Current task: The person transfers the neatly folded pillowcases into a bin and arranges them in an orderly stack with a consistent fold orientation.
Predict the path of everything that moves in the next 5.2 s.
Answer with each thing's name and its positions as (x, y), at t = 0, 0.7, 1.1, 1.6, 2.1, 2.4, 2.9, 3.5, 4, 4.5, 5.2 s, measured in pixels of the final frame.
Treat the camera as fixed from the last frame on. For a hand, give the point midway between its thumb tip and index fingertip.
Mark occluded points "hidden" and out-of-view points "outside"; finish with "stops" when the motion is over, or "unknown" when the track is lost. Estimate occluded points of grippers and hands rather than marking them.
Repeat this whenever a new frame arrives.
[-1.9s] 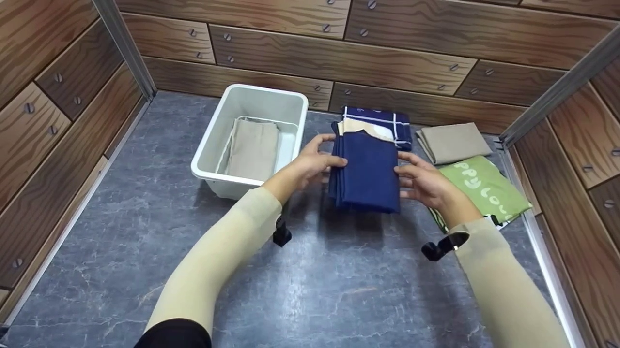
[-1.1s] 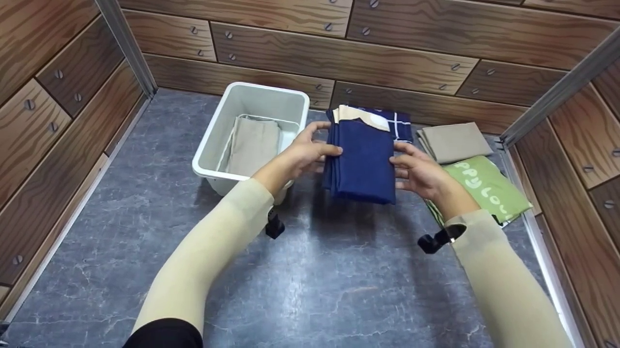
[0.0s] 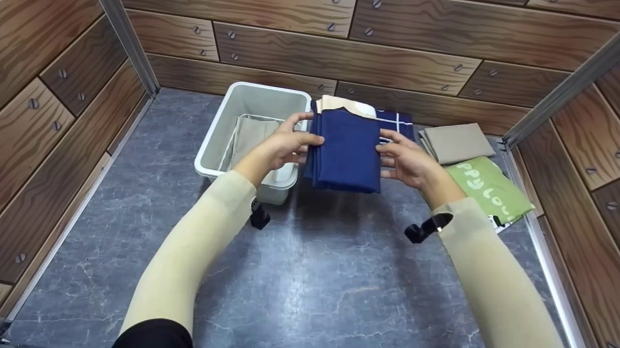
folded navy pillowcase with cream patch: (346, 145) (333, 139) (326, 137) (315, 134) (304, 131) (296, 130) (284, 128) (276, 128) (268, 129) (265, 129) (262, 128)
left hand: (328, 135) (317, 130) (309, 128) (299, 126) (289, 122) (282, 121) (270, 119) (261, 118) (256, 118) (253, 118) (249, 117)
right hand: (383, 145) (371, 141) (365, 139) (355, 135) (345, 133) (337, 132) (327, 131) (318, 132) (313, 133) (310, 134) (306, 132)

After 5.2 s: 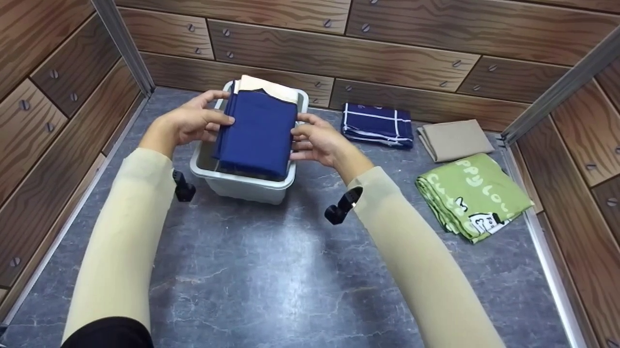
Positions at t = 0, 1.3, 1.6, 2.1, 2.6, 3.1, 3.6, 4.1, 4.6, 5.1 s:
folded navy pillowcase with cream patch: (258, 128) (263, 149) stops
left hand: (245, 116) (255, 111) (289, 116) (373, 169) (404, 192) (416, 208) (433, 217) (430, 221) (445, 242) (443, 248)
right hand: (302, 131) (317, 131) (340, 138) (403, 170) (439, 193) (447, 205) (441, 214) (442, 217) (456, 221) (468, 224)

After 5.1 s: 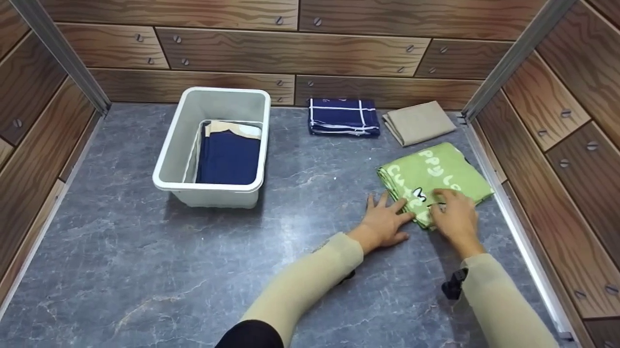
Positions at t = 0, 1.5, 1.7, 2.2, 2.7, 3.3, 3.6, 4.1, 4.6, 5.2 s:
folded green printed pillowcase: (434, 182) (398, 182) (392, 180) (382, 179) (368, 180) (355, 180) (352, 180) (348, 183) (342, 184) (342, 184)
left hand: (418, 228) (380, 211) (372, 205) (358, 190) (353, 186) (362, 194) (362, 200) (352, 202) (356, 204) unknown
right hand: (440, 201) (423, 203) (417, 205) (397, 207) (377, 210) (376, 199) (382, 197) (371, 205) (363, 201) (359, 204)

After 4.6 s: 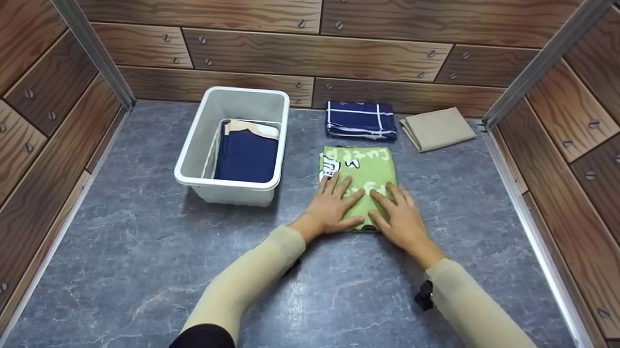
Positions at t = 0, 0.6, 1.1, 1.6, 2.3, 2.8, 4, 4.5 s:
right hand: (378, 205) (373, 208) (377, 203) (403, 182) (414, 179) (403, 185) (397, 184) (396, 185)

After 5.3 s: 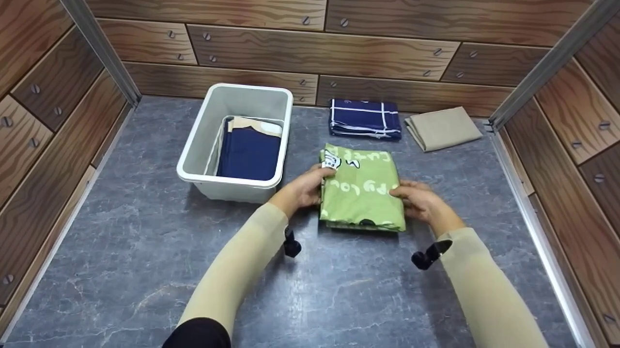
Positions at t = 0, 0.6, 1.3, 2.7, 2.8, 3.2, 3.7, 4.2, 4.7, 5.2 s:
folded green printed pillowcase: (361, 188) (369, 189) (373, 186) (367, 167) (365, 165) (359, 159) (349, 154) (337, 148) (324, 142) (313, 139)
left hand: (343, 175) (344, 174) (348, 170) (339, 150) (337, 148) (331, 141) (321, 136) (308, 128) (296, 124) (285, 122)
right hand: (399, 191) (401, 192) (410, 186) (409, 165) (408, 164) (403, 157) (393, 151) (382, 145) (371, 139) (361, 135)

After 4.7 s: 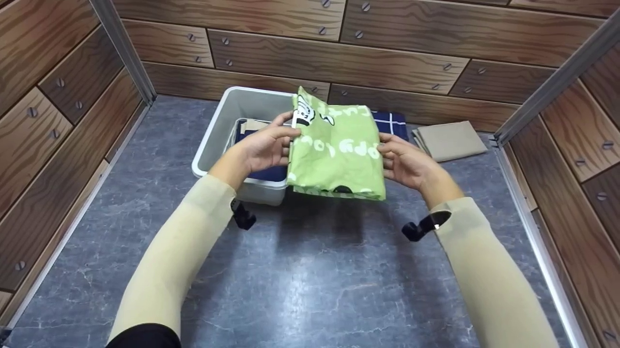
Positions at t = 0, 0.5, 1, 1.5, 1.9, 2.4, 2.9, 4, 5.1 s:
folded green printed pillowcase: (335, 148) (324, 144) (312, 141) (305, 139) (294, 136) (278, 133) (265, 132) (255, 131) (254, 129)
left hand: (309, 129) (299, 126) (287, 123) (279, 122) (270, 119) (255, 115) (244, 113) (237, 112) (239, 111)
right hand: (381, 147) (372, 143) (361, 139) (355, 138) (346, 136) (330, 133) (319, 132) (307, 131) (306, 130)

